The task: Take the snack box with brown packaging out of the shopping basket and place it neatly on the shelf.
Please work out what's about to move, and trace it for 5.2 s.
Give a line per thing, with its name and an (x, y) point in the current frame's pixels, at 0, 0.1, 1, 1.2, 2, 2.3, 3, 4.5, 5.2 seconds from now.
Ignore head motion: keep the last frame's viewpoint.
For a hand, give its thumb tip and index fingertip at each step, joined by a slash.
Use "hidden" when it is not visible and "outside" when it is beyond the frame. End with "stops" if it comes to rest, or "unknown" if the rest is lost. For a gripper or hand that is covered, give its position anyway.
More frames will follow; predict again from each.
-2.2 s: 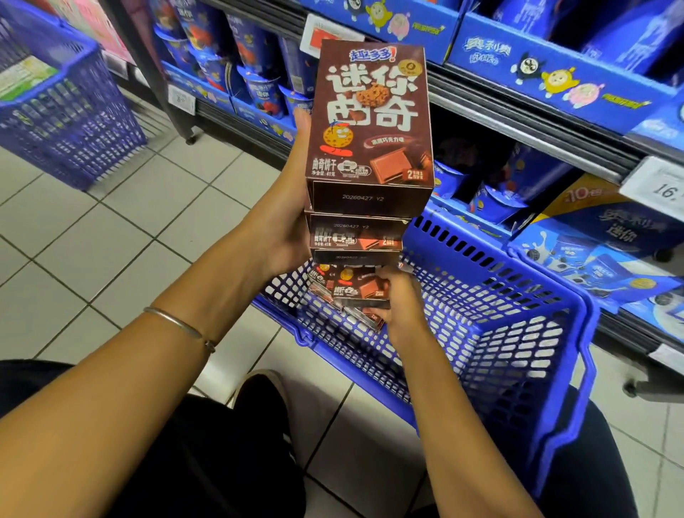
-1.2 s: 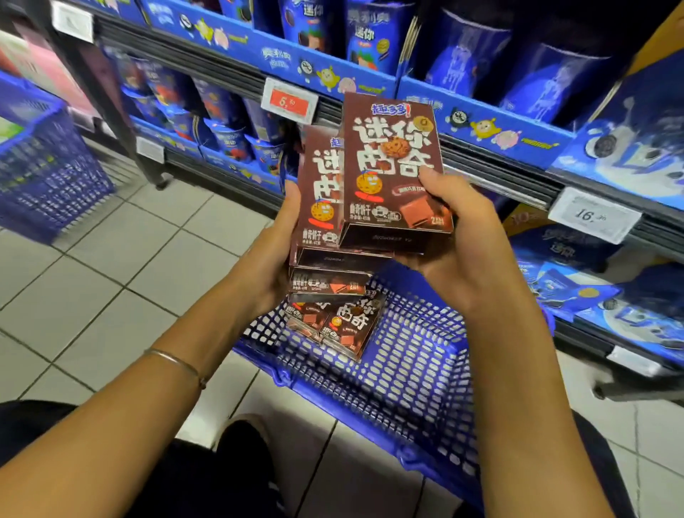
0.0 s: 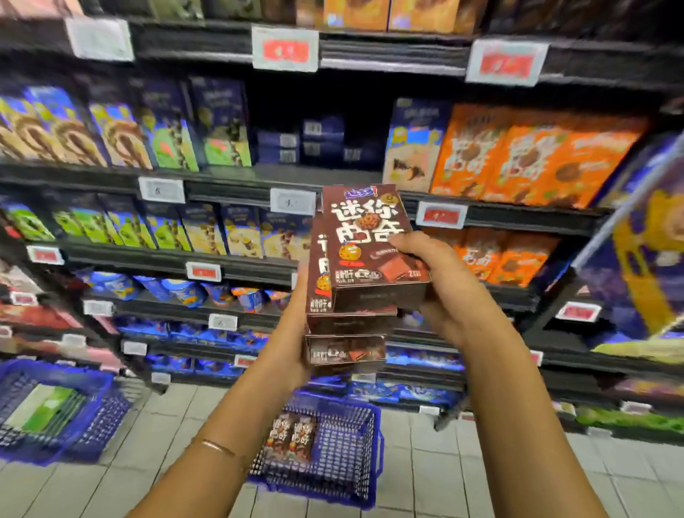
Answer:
brown mini cookie box: (371, 241) (435, 194) outside outside outside outside outside stops
brown mini cookie box: (321, 272) (349, 246) (527, 113) (569, 99) (591, 53) (586, 44) (577, 28) outside outside
brown mini cookie box: (346, 340) (375, 316) (479, 213) (512, 202) (520, 172) (515, 165) (511, 155) (556, 84) (572, 81)
brown mini cookie box: (346, 357) (377, 338) (474, 239) (508, 232) (520, 204) (514, 196) (510, 185) (538, 169) (550, 167)
left hand: (316, 263)/(365, 289) (345, 237)/(395, 269) (465, 130)/(495, 178) (494, 115)/(525, 164) (509, 99)/(535, 140) (515, 87)/(524, 132) (471, 72)/(530, 101) (536, 40)/(548, 73) (552, 39)/(565, 72)
right hand: (388, 244)/(374, 252) (427, 203)/(409, 212) outside outside (630, 7)/outside (619, 2)/outside outside outside (642, 1)/outside

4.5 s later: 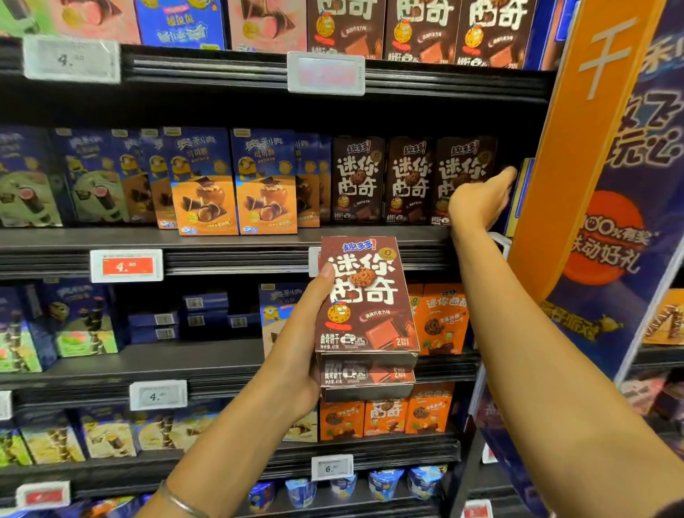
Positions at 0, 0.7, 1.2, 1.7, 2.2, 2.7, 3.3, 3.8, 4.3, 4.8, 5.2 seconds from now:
brown mini cookie box: (366, 297) (376, 296) (368, 293) (363, 296) (353, 293) (330, 245) (372, 181) (361, 180) (362, 175) (362, 175) (362, 186)
brown mini cookie box: (367, 379) (375, 378) (368, 375) (362, 379) (354, 378) (274, 269) (263, 247) (269, 250) (310, 225) (438, 181) (422, 184)
left hand: (333, 269)/(360, 283) (346, 269)/(372, 284) (337, 267)/(363, 281) (331, 270)/(357, 286) (324, 271)/(352, 288) (279, 216)/(295, 232) (243, 215)/(242, 221) (247, 217)/(244, 222) (293, 189)/(287, 196) (406, 173)/(375, 144) (368, 189)/(364, 136)
right hand: (483, 190)/(511, 168) (443, 198)/(486, 183) (438, 199)/(483, 181) (405, 202)/(421, 206) (372, 204)/(380, 209) (331, 258)/(335, 249) (372, 190)/(396, 185) (367, 191)/(386, 190) (381, 169)/(378, 180) (435, 176)/(447, 169) (427, 184)/(445, 184)

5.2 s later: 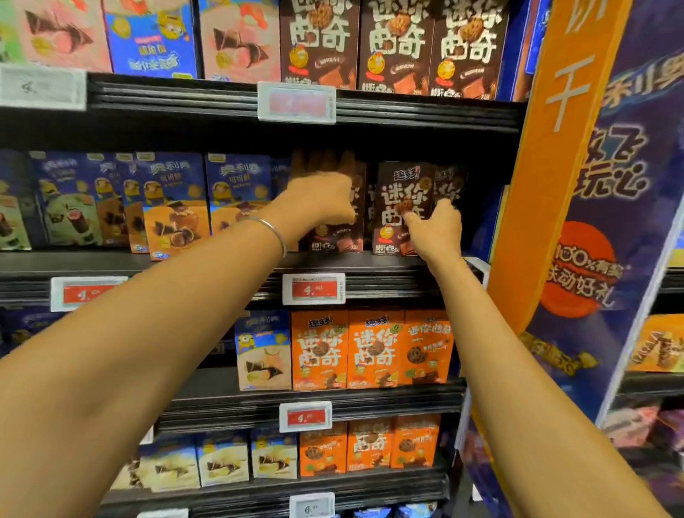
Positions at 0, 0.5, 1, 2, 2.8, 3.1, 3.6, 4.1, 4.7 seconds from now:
left hand: (348, 214)/(344, 161) (341, 216)/(350, 147) (342, 215)/(347, 139) outside outside outside outside outside outside
right hand: (407, 209)/(426, 209) (402, 214)/(415, 212) (397, 212)/(421, 210) outside outside outside outside outside outside

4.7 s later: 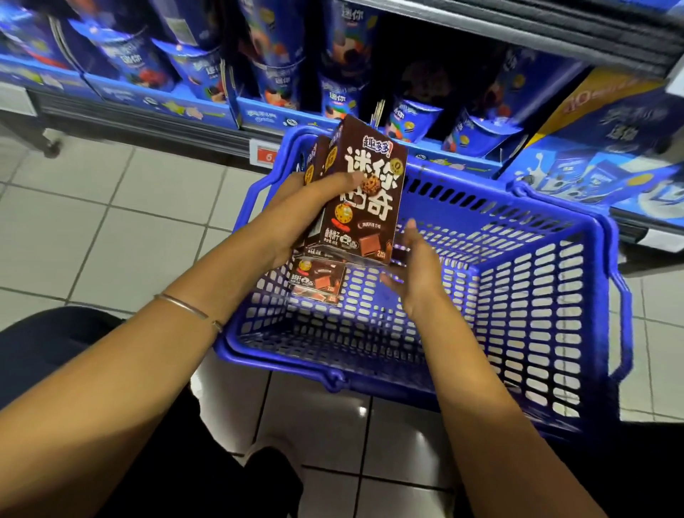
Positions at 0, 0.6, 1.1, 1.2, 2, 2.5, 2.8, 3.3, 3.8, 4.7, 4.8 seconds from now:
brown mini cookie box: (314, 176) (309, 163) (312, 176) (316, 179) (329, 255) (341, 255) (376, 255) hidden hidden hidden hidden
brown mini cookie box: (361, 192) (354, 188) (356, 206) (352, 206) (333, 243) (350, 244) (389, 248) hidden hidden hidden hidden
brown mini cookie box: (317, 278) (338, 275) (434, 207) (422, 188) (349, 156) (371, 155) (441, 145) hidden hidden hidden hidden
brown mini cookie box: hidden (305, 282) (305, 282) (305, 282) (317, 277) (320, 277) (447, 248) hidden hidden hidden hidden
left hand: (358, 182)/(340, 184) (353, 174)/(331, 180) (353, 188)/(325, 184) (356, 179)/(333, 183) (300, 154)/(344, 163) (310, 160)/(353, 170) (352, 148)/(419, 152) unknown
right hand: (400, 226)/(380, 239) (346, 258)/(355, 263) (457, 226)/(440, 229) (446, 209)/(427, 212) (314, 257)/(340, 268) (321, 260)/(332, 260) (455, 247)/(450, 246) unknown

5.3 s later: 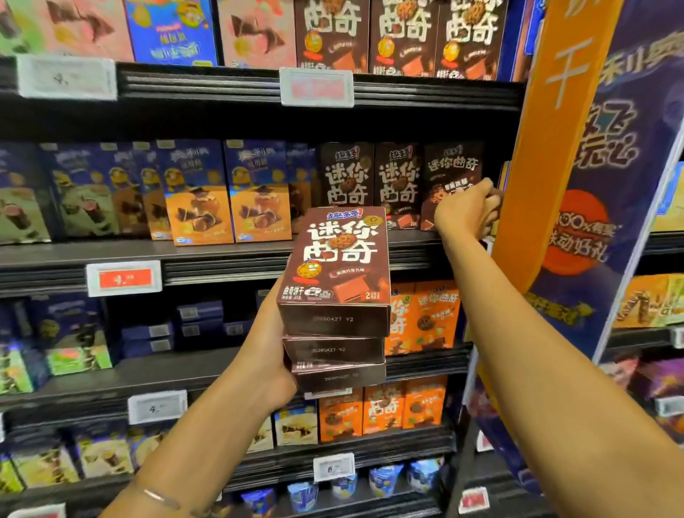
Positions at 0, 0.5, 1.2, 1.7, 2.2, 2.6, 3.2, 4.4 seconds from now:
brown mini cookie box: (340, 378) (351, 380) (350, 372) (250, 239) (197, 216) (200, 211) (212, 216) (289, 218)
brown mini cookie box: (335, 349) (349, 354) (346, 350) (271, 211) (260, 234) (263, 227) (274, 229) (431, 179)
brown mini cookie box: (338, 267) (352, 271) (349, 261) (338, 258) (385, 177) (358, 191) (344, 189) (359, 183)
left hand: (302, 267)/(338, 288) (313, 268)/(350, 292) (305, 267)/(338, 285) (291, 225)/(310, 250) (226, 214)/(230, 224) (227, 208)/(231, 215) (236, 211)/(242, 221) (269, 186)/(266, 197)
right hand: (459, 197)/(492, 181) (437, 202)/(479, 188) (433, 180)/(429, 191) (384, 202)/(371, 248) (426, 155)/(414, 160) (381, 177)/(390, 170) (362, 186)/(377, 178) (437, 183)/(457, 172)

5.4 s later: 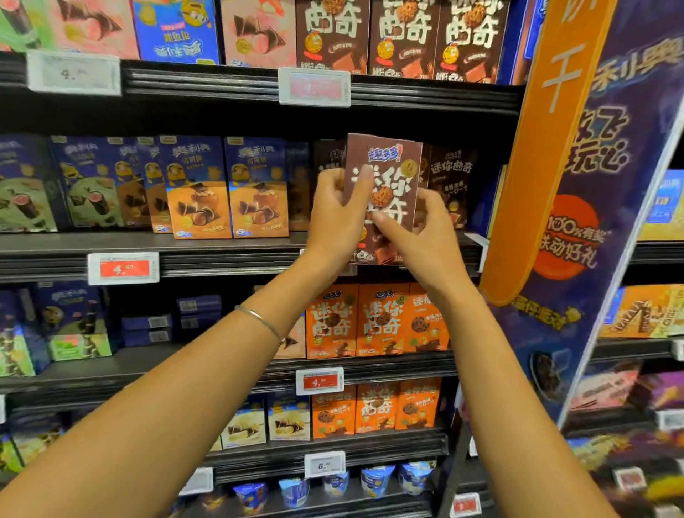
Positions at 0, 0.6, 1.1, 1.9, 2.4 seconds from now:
brown mini cookie box: (382, 199) (457, 192) stops
left hand: (363, 170)/(358, 177) (389, 200)/(381, 148) (371, 204)/(374, 146) (370, 200)/(375, 148) (375, 199)/(347, 138)
right hand: (378, 211)/(403, 190) (451, 205)/(506, 184) (459, 208)/(495, 189) (441, 199)/(492, 188) (444, 193)/(492, 185)

